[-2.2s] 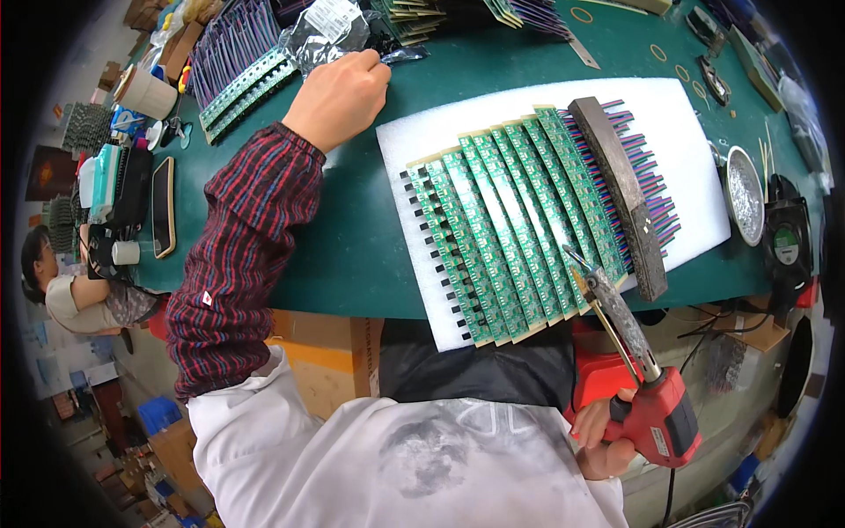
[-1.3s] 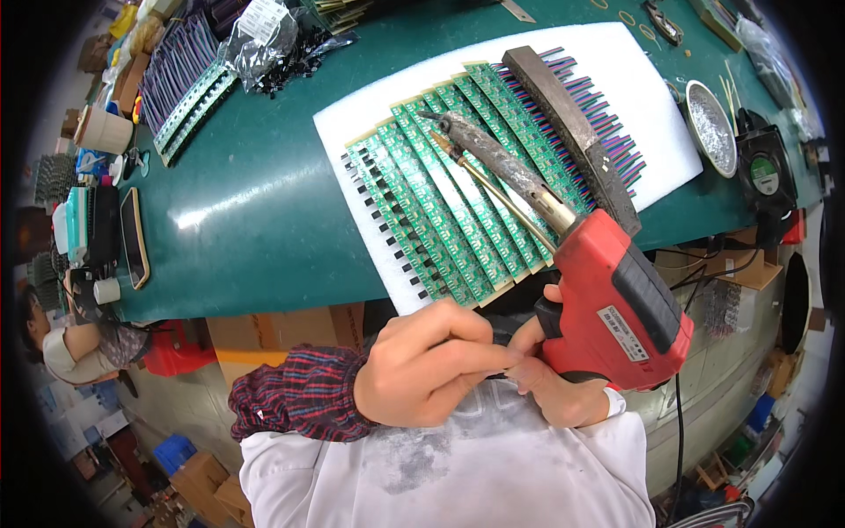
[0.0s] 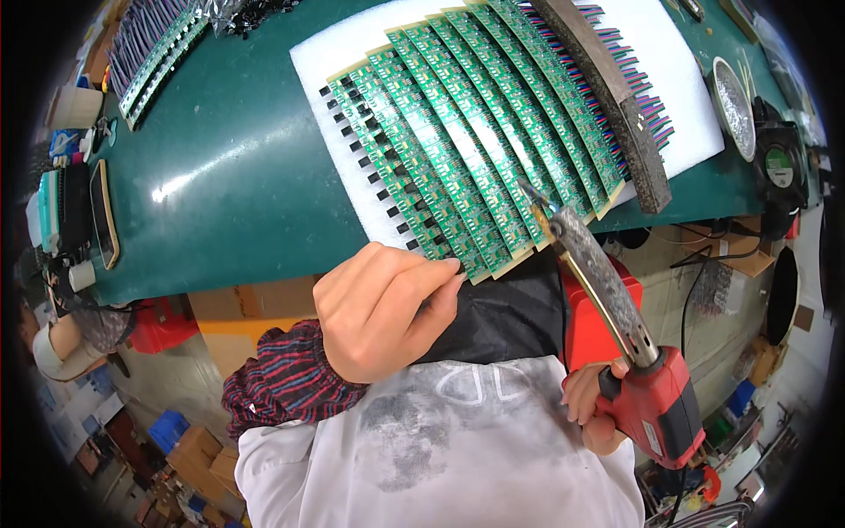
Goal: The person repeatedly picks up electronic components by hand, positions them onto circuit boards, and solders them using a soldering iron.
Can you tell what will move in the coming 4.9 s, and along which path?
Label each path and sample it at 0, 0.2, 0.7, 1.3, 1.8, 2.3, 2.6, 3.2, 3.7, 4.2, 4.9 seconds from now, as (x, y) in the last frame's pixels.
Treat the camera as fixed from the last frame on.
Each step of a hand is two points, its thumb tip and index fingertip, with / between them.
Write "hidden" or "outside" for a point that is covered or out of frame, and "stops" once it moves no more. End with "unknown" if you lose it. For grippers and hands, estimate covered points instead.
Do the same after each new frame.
red and black soldering gun: (646, 366) (643, 396) (606, 391) (606, 397) (611, 394) (635, 389) (658, 328) (642, 222) (647, 222) (654, 199) (634, 148)
left hand: (442, 275)/(446, 267) (441, 279)/(444, 271) (440, 279)/(446, 272) (439, 280)/(445, 271) (440, 279)/(444, 273) (438, 281)/(441, 276) (417, 273)/(414, 272) (288, 28)/(291, 17) (296, 16)/(295, 5) (296, 20)/(293, 16) (502, 307)/(530, 286)
right hand: (590, 448)/(601, 368) (581, 440)/(590, 425) (558, 471)/(572, 416) (553, 459)/(576, 419) (562, 460)/(574, 424) (591, 451)/(598, 396) (605, 421)/(608, 370) (630, 350)/(610, 230) (641, 339)/(613, 233) (634, 374)/(593, 231) (551, 304)/(575, 200)

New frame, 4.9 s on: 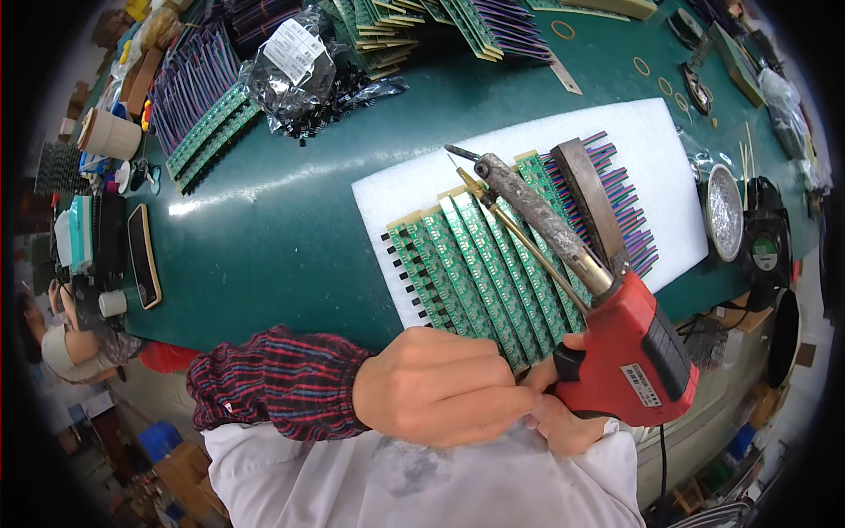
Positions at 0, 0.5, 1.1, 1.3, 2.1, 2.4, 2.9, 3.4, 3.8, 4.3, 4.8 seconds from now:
red and black soldering gun: (611, 297) (574, 318) (602, 366) (600, 362) (572, 346) (569, 358) (575, 350) (582, 360) (590, 350) (605, 336) (600, 338)
left hand: (502, 409)/(520, 400) (472, 417)/(486, 396) (399, 236)/(404, 225) (403, 235)/(408, 224) (404, 237)/(409, 226) (404, 237)/(410, 226) (403, 237)/(411, 225) (402, 236)/(411, 226) (403, 236)/(408, 225) (329, 145)/(326, 134) (322, 135)/(321, 133)
right hand: (536, 400)/(558, 343) (512, 409)/(510, 399) (559, 448)/(549, 418) (567, 450)/(550, 417) (567, 430)/(550, 402) (549, 427)/(552, 425) (556, 411)/(549, 421) (563, 449)/(549, 407) (584, 437)/(573, 358) (596, 425)/(578, 350) (590, 424)/(575, 349)

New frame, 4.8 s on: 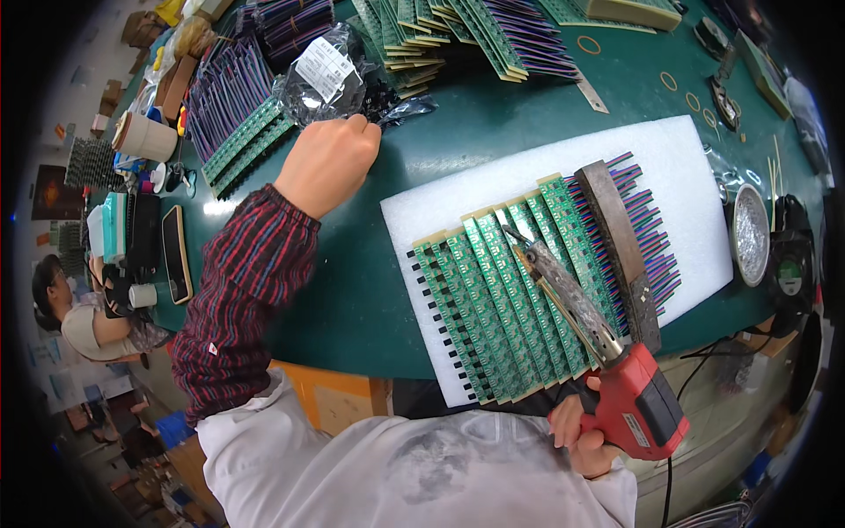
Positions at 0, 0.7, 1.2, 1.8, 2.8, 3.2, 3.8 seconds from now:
red and black soldering gun: (617, 362) (597, 327) (611, 342) (601, 378) (602, 378) (610, 391) (624, 370)
left hand: (355, 150)/(353, 148) (493, 430)/(520, 416) (461, 349)/(468, 337) (435, 267)/(441, 257) (437, 267)/(443, 255) (438, 267)/(442, 256) (380, 206)/(373, 198)
right hand: (598, 447)/(592, 371) (522, 435)/(553, 374) (549, 444)/(569, 387) (594, 468)/(582, 392) (574, 442)/(571, 441) (593, 465)/(579, 454) (608, 452)/(597, 380)

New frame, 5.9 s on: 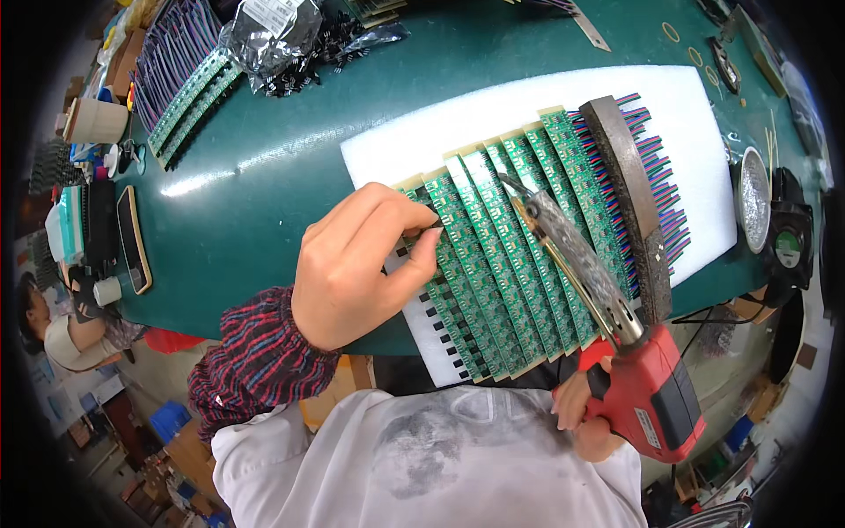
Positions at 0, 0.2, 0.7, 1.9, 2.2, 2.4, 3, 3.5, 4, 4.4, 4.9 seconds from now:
red and black soldering gun: (634, 345) (622, 367) (606, 360) (610, 371) (611, 361) (615, 345) (613, 341) (630, 329) (653, 306) (617, 282) (632, 287)
left hand: (418, 233)/(425, 223) (418, 235)/(420, 227) (415, 235)/(424, 228) (414, 235)/(422, 225) (412, 234)/(420, 226) (416, 237)/(417, 230) (315, 88)/(313, 83) (390, 80)/(401, 57) (411, 85)/(405, 82) (501, 415)/(526, 397) (497, 414)/(530, 399)
right hand: (584, 430)/(603, 349) (590, 456)/(580, 398) (563, 448)/(566, 428) (571, 424)/(570, 427) (586, 441)/(571, 394) (604, 446)/(592, 357) (607, 427)/(593, 347) (613, 423)/(602, 338) (613, 413)/(608, 319) (547, 407)/(578, 307) (531, 402)/(583, 322)

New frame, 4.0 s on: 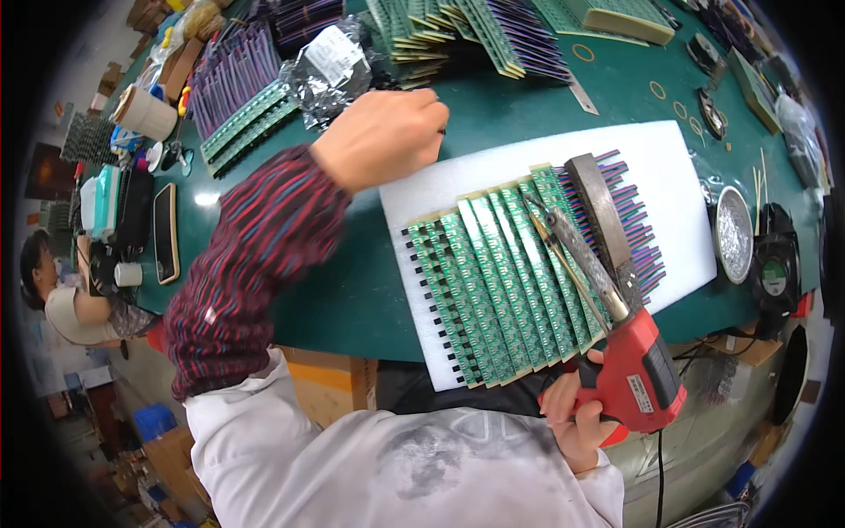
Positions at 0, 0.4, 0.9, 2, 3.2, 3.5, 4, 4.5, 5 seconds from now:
red and black soldering gun: (625, 323) (593, 304) (606, 309) (593, 396) (586, 413) (592, 392) (609, 371) (601, 365) (604, 333)
left hand: (436, 141)/(432, 138) (490, 411)/(511, 392) (486, 413)/(515, 396) (432, 272)/(441, 262) (432, 272)/(441, 262) (431, 272)/(441, 262) (355, 183)/(349, 175) (336, 149)/(329, 147) (472, 419)/(489, 394)
right hand: (590, 414)/(587, 339) (531, 408)/(561, 328) (517, 408)/(563, 338) (553, 457)/(559, 413) (567, 453)/(562, 457) (566, 451)/(557, 420) (593, 447)/(587, 380) (583, 446)/(578, 374) (534, 427)/(554, 386)

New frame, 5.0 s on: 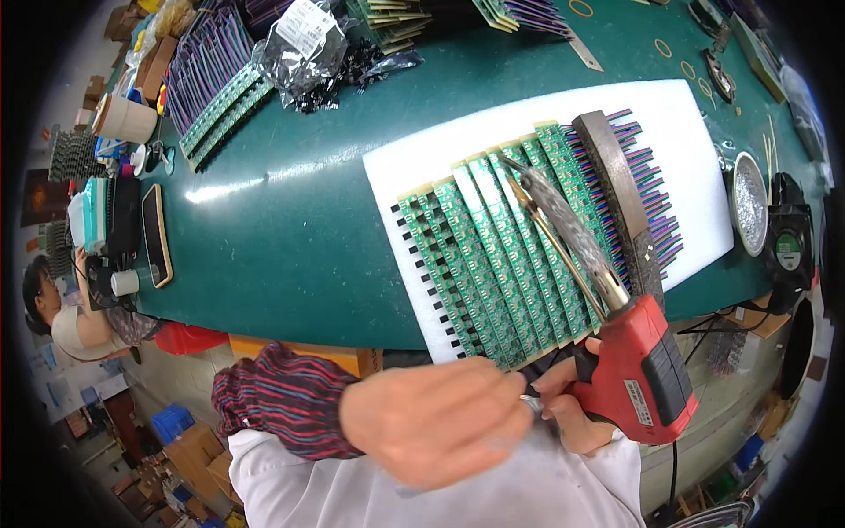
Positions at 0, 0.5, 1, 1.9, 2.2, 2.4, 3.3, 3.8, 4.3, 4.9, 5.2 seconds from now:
red and black soldering gun: (622, 313) (614, 304) (624, 365) (524, 301) (524, 295) (515, 299) (609, 374) (613, 381) (598, 396) (605, 384) (594, 379)
small black electronic component: hidden hidden (458, 258) (429, 250) (434, 251) (440, 252) (461, 254) stops
left hand: (481, 414)/(499, 387) (500, 410)/(523, 385) (440, 265)/(445, 256) (420, 255)/(423, 248) (410, 254)/(411, 248) (394, 249)/(396, 244) (446, 262)/(443, 255) stops
right hand: (548, 415)/(570, 374) (557, 403)/(581, 331) (595, 464)/(583, 374) (527, 405)/(543, 358) (523, 403)/(558, 341) (518, 425)/(539, 351) (598, 472)/(580, 388) (572, 448)/(570, 439) (568, 440)/(565, 442) (557, 446)/(566, 438) (557, 441)/(564, 433)

